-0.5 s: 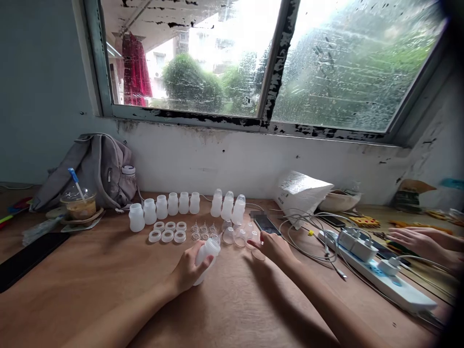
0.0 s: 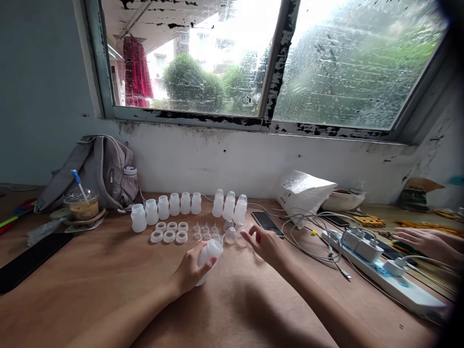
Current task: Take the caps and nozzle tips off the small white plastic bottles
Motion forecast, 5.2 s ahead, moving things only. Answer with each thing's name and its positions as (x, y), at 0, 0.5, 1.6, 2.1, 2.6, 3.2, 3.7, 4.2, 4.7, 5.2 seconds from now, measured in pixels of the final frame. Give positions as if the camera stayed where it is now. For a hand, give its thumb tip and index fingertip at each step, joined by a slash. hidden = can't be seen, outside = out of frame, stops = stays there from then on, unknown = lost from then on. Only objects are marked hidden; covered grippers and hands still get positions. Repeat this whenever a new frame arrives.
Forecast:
small white plastic bottle: (207, 261) (207, 263) (197, 270) (196, 271) (193, 270) (195, 271) (195, 263) (194, 236) (212, 220) (207, 205)
white screw collar ring: (216, 247) (218, 250) (212, 248) (215, 250) (213, 249) (216, 253) (223, 243) (215, 264) stops
clear silicone nozzle tip: (220, 241) hidden (217, 242) (221, 245) (219, 243) (223, 247) (227, 240) (215, 260) stops
left hand: (214, 256)/(215, 248) (222, 272)/(217, 257) (209, 254)/(215, 262) (205, 256)/(213, 269) (201, 249)/(212, 270) (203, 254)/(214, 272) (199, 244)/(212, 256) (198, 238)/(196, 228) (207, 252)/(200, 225) (213, 268)/(215, 260)
right hand: (242, 233)/(250, 238) (212, 248)/(218, 252) (222, 238)/(223, 245) (224, 243)/(225, 246) (228, 244)/(225, 245) (227, 243)/(226, 246) (231, 235)/(232, 235) (217, 250)/(215, 244) (220, 220)/(220, 221) (210, 200)/(210, 200)

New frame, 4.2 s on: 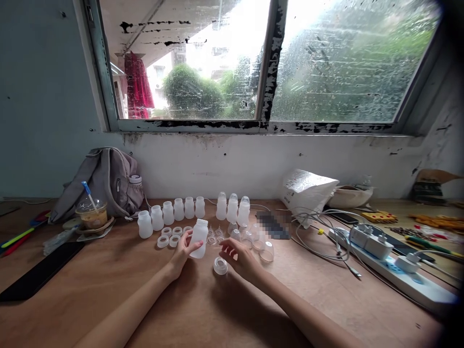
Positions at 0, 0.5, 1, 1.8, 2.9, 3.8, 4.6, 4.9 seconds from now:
small white plastic bottle: (199, 240) (215, 223) (210, 209) stops
clear domed bottle cap: (222, 195) (222, 195) (222, 195) (222, 195) (222, 195) (222, 195) (224, 196) (230, 206)
white screw collar ring: (220, 267) (220, 267) (219, 268) (215, 263) (173, 261) (160, 254) stops
clear silicone nozzle tip: (220, 262) (220, 262) (219, 265) (216, 261) (211, 255) (203, 248) stops
left hand: (202, 241)/(200, 232) (212, 254)/(203, 229) (218, 271)/(220, 263) (217, 271)/(215, 260) (174, 266)/(175, 256) (164, 257)/(157, 249) (204, 246)/(206, 243) (209, 249)/(204, 231)
right hand: (221, 252)/(219, 247) (223, 222)/(223, 223) (213, 203)/(213, 204) (213, 251)/(218, 250) (214, 257)/(213, 251) (207, 247)/(208, 248) (218, 203)/(221, 197) (220, 208)/(221, 201)

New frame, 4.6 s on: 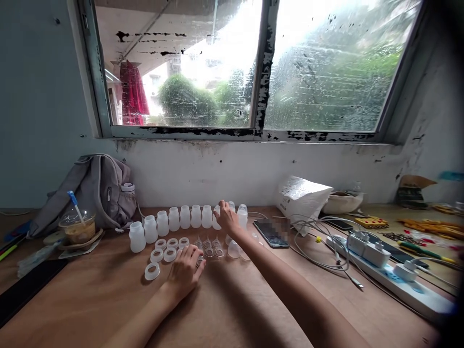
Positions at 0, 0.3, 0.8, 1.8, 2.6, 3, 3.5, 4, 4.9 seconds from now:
small white plastic bottle: (217, 218) (216, 223) (217, 284) (203, 292) (206, 284) (219, 278) (212, 303) (207, 288) (211, 272)
clear domed bottle cap: (221, 205) (228, 216) (235, 271) (260, 235) (252, 264) stops
white screw collar ring: hidden hidden (230, 275) (224, 272) (219, 260) (229, 263) (230, 272) (224, 259) (237, 263)
clear silicone nozzle tip: hidden hidden hidden (231, 266) (224, 250) (232, 258) (235, 264) (230, 252) (239, 258)
left hand: (201, 261)/(203, 257) (207, 264)/(202, 244) (228, 300)/(225, 272) (209, 269)/(226, 292) (210, 265)/(221, 271) (233, 294)/(224, 263) (218, 287)/(233, 292) (205, 258)/(228, 278) (214, 266)/(213, 252)
right hand: (215, 212)/(218, 205) (217, 218)/(218, 210) (232, 262)/(236, 272) (256, 231)/(259, 246) (251, 262)/(249, 255) (224, 264)/(225, 262) (226, 269)/(227, 265) (235, 247)/(236, 255) (237, 251)/(241, 256)

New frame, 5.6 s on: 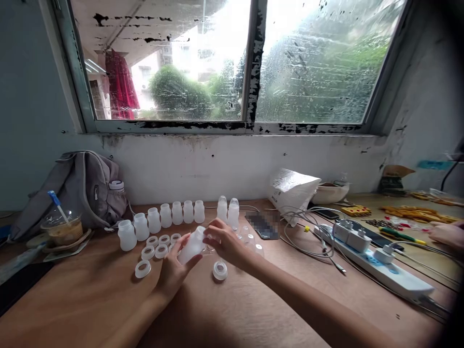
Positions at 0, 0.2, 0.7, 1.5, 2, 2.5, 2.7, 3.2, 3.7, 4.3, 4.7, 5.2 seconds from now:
small white plastic bottle: (191, 246) (205, 217) (209, 214) stops
small white plastic bottle: (222, 212) (222, 212) (222, 212) (222, 212) (222, 212) (222, 212) (222, 212) (222, 212) (222, 214) (213, 225) (205, 275) (207, 283)
clear domed bottle cap: (223, 199) (223, 199) (223, 199) (223, 199) (223, 199) (223, 199) (223, 199) (223, 199) (223, 200) (232, 214) (221, 254) (228, 266)
white screw collar ring: (220, 272) (220, 272) (220, 272) (220, 272) (191, 274) (163, 271) (161, 269) (157, 265) stops
white screw collar ring: hidden hidden hidden hidden hidden hidden hidden hidden hidden (226, 216) (217, 261) (223, 271)
clear silicone nozzle tip: (220, 268) (220, 268) (220, 268) (220, 268) (193, 272) (204, 257) stops
left hand: (198, 255)/(191, 235) (189, 251)/(188, 236) (188, 256)/(194, 246) (189, 259)/(197, 250) (199, 279)/(195, 270) (164, 273)/(167, 264) (159, 269)/(166, 254) (154, 260)/(160, 249) (162, 245)/(167, 236) (191, 254)/(192, 241) (209, 287)/(204, 264) (213, 303)/(211, 281)
right hand: (205, 239)/(203, 238) (209, 212)/(210, 213) (208, 206)/(210, 206) (207, 236)/(215, 235) (202, 273)/(194, 269) (208, 259)/(206, 250) (208, 259)/(205, 251) (208, 258)/(206, 253) (225, 202)/(223, 194) (224, 218)/(224, 207) (217, 253)/(215, 242) (225, 251)/(223, 265)

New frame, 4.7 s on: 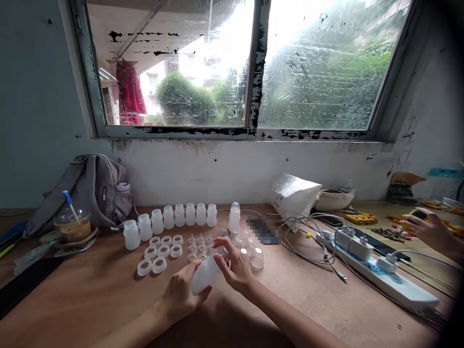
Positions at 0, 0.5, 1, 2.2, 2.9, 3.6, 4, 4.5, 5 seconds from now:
small white plastic bottle: (204, 276) (206, 283) (202, 292) (189, 279) (196, 263) (197, 274) (193, 288) (187, 265) (188, 264)
clear domed bottle cap: (220, 255) (226, 266) (228, 269) (214, 258) (218, 253) (222, 260) (223, 263) (229, 247) (229, 256)
white screw collar ring: (215, 261) (221, 271) (222, 274) (207, 263) (211, 257) (215, 265) (214, 273) (199, 247) (198, 244)
clear silicone nozzle tip: hidden hidden hidden hidden hidden hidden (220, 266) (203, 239) (202, 235)
left hand: (207, 286)/(204, 264) (211, 301)/(209, 281) (204, 288)/(215, 294) (193, 280)/(201, 280) (191, 269)/(199, 248) (200, 291)/(205, 275) (198, 293)/(203, 295) (191, 262)/(196, 265) (194, 262)/(195, 264)
right hand: (216, 254)/(214, 243) (223, 252)/(221, 266) (228, 254)/(224, 266) (218, 258)/(212, 252) (220, 251)/(217, 248) (223, 249)/(228, 265) (228, 243)/(233, 260) (224, 248)/(227, 242) (219, 252)/(222, 246)

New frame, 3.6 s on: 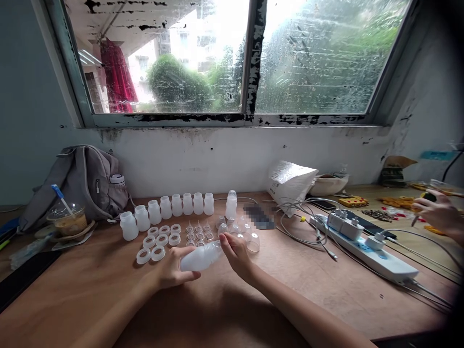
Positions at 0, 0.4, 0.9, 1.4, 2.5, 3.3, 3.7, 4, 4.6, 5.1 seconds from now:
small white plastic bottle: (196, 260) (192, 274) (186, 252) (186, 251) (192, 268) (193, 265) (184, 248) (188, 244) (200, 247) (217, 204)
clear domed bottle cap: (219, 246) (220, 249) (226, 234) (226, 242) hidden (225, 244) stops
white screw collar ring: (212, 251) (211, 259) (196, 235) (195, 232) (206, 248) (211, 243) (217, 242) (213, 263) stops
clear silicone nozzle tip: hidden (217, 252) (200, 227) (199, 224) (211, 241) (219, 236) (220, 237) (213, 258) stops
left hand: (198, 276)/(203, 260) (196, 278)/(201, 280) (189, 250)/(194, 252) (192, 249)/(194, 251) (197, 264)/(203, 266) (192, 257)/(206, 263) (184, 240)/(195, 243) (185, 238)/(195, 241) (199, 257)/(196, 237) (196, 258)/(199, 250)
right hand: (220, 236)/(226, 250) (225, 230)/(230, 246) (222, 234)/(224, 229) (217, 239)/(220, 232) (210, 245)/(206, 242) (224, 229)/(224, 231) (222, 234)/(220, 238) (214, 252)/(211, 256) (217, 239)/(214, 236) (219, 195)/(218, 195)

